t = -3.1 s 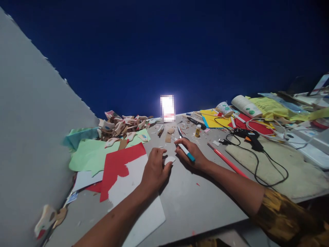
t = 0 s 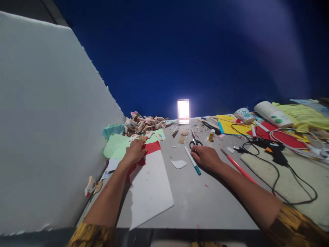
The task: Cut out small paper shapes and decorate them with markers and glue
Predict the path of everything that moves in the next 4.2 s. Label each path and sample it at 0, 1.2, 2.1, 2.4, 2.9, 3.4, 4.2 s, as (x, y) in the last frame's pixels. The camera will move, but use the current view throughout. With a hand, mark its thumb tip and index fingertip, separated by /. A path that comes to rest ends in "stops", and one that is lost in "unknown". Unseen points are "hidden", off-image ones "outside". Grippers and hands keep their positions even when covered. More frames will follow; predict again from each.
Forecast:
red paper sheet: (143, 154) (175, 155) (186, 141) (185, 143) (184, 145) (184, 145) (182, 145)
white foam board with jagged edge: (149, 187) (149, 187) (146, 176) (170, 208) (170, 208) (170, 208) (149, 177)
white paper with printed logo: (112, 168) (112, 168) (120, 187) (141, 183) (141, 183) (141, 183) (121, 166)
small red paper scrap: hidden hidden hidden (143, 150) (143, 150) (144, 152) (145, 166)
left hand: (145, 151)/(146, 148) (160, 141)/(156, 142) (142, 154)/(144, 147) (138, 149)/(144, 149) (137, 148)/(141, 149) (145, 150)/(145, 150) (147, 166)/(149, 166)
right hand: (192, 153)/(193, 154) (191, 146)/(191, 153) (197, 139)/(197, 141) (197, 141)/(197, 141) (196, 141)/(196, 141) (196, 142)/(196, 143) (193, 144)/(199, 152)

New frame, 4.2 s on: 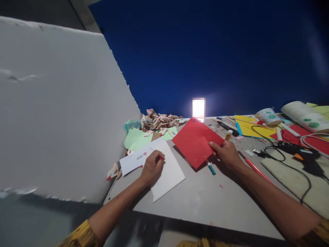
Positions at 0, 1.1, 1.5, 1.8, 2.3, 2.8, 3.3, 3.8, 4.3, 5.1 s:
red paper sheet: (197, 143) (148, 144) stops
white paper with printed logo: (139, 157) (132, 163) stops
small red paper scrap: (163, 158) (204, 146) (201, 150) (202, 146) (203, 148) (203, 149) (202, 149) stops
left hand: (162, 160)/(164, 160) (200, 147)/(199, 150) (200, 151)/(196, 153) (197, 147)/(196, 152) (199, 151)/(195, 154) (202, 152)/(199, 153) (203, 154)/(197, 154) (202, 154)/(198, 155) (200, 156)/(197, 157) (198, 152)/(197, 156)
right hand: (209, 143)/(215, 151) (202, 150)/(204, 153) (200, 155)/(201, 157) (201, 152)/(202, 154) (202, 150)/(200, 153) (200, 152)/(201, 154) (202, 155)/(199, 157) (201, 157)/(200, 156) (201, 160)/(200, 160) (200, 157)/(202, 160)

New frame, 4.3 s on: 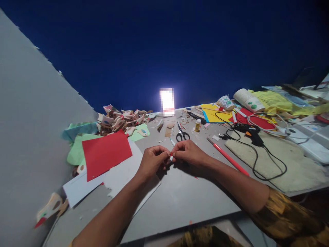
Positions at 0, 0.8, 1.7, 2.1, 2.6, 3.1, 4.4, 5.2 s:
small red paper scrap: (171, 154) (171, 152) (170, 152) (170, 154) (172, 152) (171, 150) (158, 145) (146, 139)
black-handled scissors: (181, 132) (181, 132) (181, 132) (181, 132) (181, 132) (181, 132) (182, 135) (168, 154)
left hand: (172, 154)/(169, 155) (170, 150)/(169, 155) (167, 150)/(168, 155) (172, 154)/(168, 157) (174, 154)/(171, 156) (173, 151)/(172, 148) (159, 143)/(157, 146) (148, 138)/(147, 142)
right hand: (174, 158)/(173, 159) (172, 155)/(175, 158) (170, 156)/(173, 158) (172, 158)/(172, 159) (172, 155)/(175, 158) (172, 154)/(174, 158) (185, 141)/(188, 142) (173, 164)/(179, 167)

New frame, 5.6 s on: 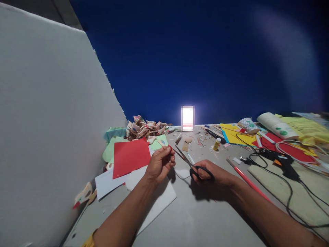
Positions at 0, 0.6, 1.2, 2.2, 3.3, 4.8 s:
small red paper scrap: (171, 148) (174, 149) (177, 153) (189, 164) stops
black-handled scissors: (191, 165) (191, 166) (192, 162) (198, 153) stops
left hand: (173, 147)/(171, 151) (177, 150)/(174, 153) (181, 154)/(177, 156) (194, 168)/(186, 168) (192, 168)/(188, 167) (193, 167)/(189, 166)
right hand: (193, 179)/(198, 182) (193, 178)/(198, 182) (196, 166)/(199, 178) (190, 168)/(191, 161) stops

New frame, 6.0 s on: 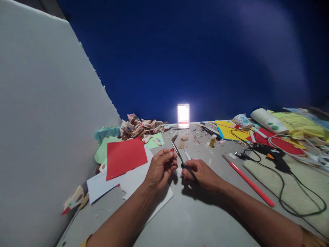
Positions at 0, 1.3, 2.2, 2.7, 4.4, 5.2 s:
small red paper scrap: (172, 151) (172, 152) (183, 161) (187, 166) (178, 159) (179, 159)
black-handled scissors: (182, 161) (182, 164) (197, 147) (198, 148) (190, 166) (191, 165)
left hand: (176, 154)/(171, 155) (176, 153)/(172, 158) (186, 165)/(183, 167) (188, 169)/(186, 169) (179, 160)/(177, 159) (183, 160)/(178, 158)
right hand: (179, 174)/(187, 179) (178, 177)/(187, 180) (187, 160)/(189, 157) (188, 162)/(190, 157) (194, 181)/(201, 181) (195, 180)/(203, 179)

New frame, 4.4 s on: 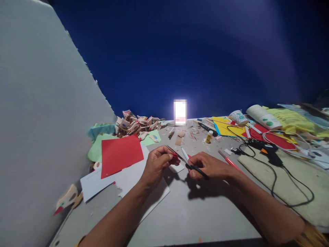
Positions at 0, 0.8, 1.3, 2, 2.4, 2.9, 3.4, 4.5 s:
small red paper scrap: (174, 156) (175, 156) (173, 154) (172, 155) (176, 157) (179, 155) (181, 159) (170, 150)
black-handled scissors: (186, 163) (187, 161) (189, 164) (188, 164) (190, 150) (187, 149) (181, 161) (196, 148)
left hand: (175, 156)/(173, 156) (179, 156)/(174, 155) (178, 159)/(175, 160) (178, 162)/(177, 161) (179, 160)/(175, 161) (180, 159)/(179, 158) (184, 161)/(181, 161) (171, 152)/(168, 152)
right hand: (190, 177)/(197, 177) (191, 176)/(199, 175) (193, 178)/(199, 178) (192, 180)/(202, 177) (188, 163)/(198, 167) (189, 160)/(193, 160) (181, 168)/(185, 163) (199, 151)/(200, 153)

